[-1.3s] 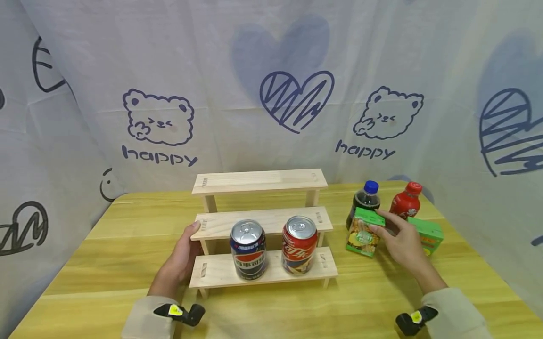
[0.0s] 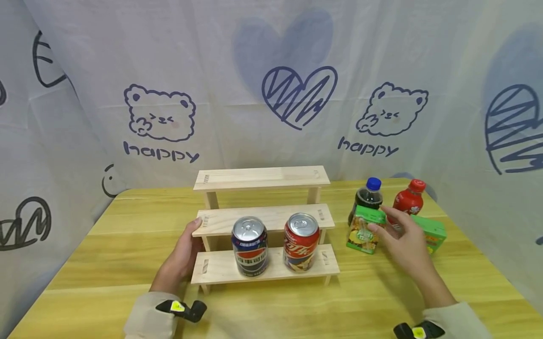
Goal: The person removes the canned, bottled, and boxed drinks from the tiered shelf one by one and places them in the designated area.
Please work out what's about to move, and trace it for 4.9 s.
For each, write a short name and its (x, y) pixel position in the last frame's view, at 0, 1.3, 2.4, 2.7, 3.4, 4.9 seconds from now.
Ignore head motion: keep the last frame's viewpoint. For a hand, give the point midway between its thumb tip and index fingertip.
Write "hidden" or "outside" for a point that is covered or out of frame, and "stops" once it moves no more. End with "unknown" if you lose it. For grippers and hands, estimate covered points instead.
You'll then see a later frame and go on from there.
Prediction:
red drink can: (300, 243) (301, 243) (304, 243) (309, 244) (336, 246) (418, 259)
right hand: (368, 213) (299, 227) (300, 228) (304, 229) (332, 230) (410, 241)

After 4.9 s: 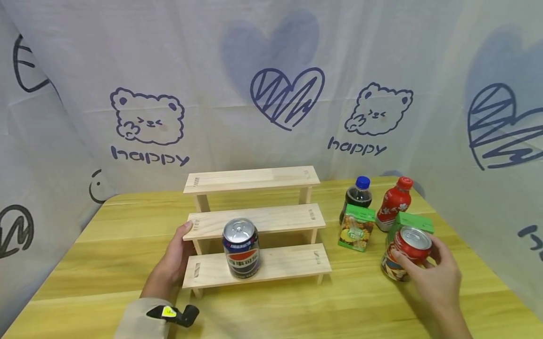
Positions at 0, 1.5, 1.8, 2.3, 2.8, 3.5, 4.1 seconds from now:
right hand: (399, 238) (417, 232) (419, 224) (371, 214) (293, 226) (239, 232) (241, 233)

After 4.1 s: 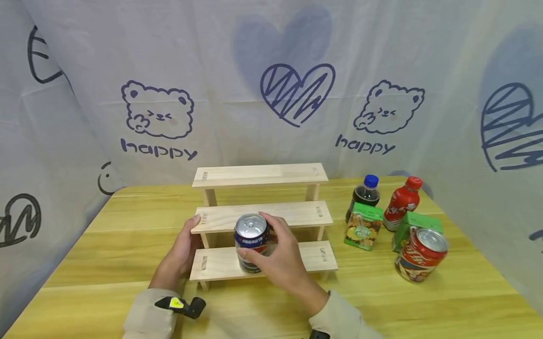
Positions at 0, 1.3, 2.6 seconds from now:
blue Pepsi can: (252, 243) (334, 235) (362, 244)
right hand: (248, 228) (331, 217) (359, 226)

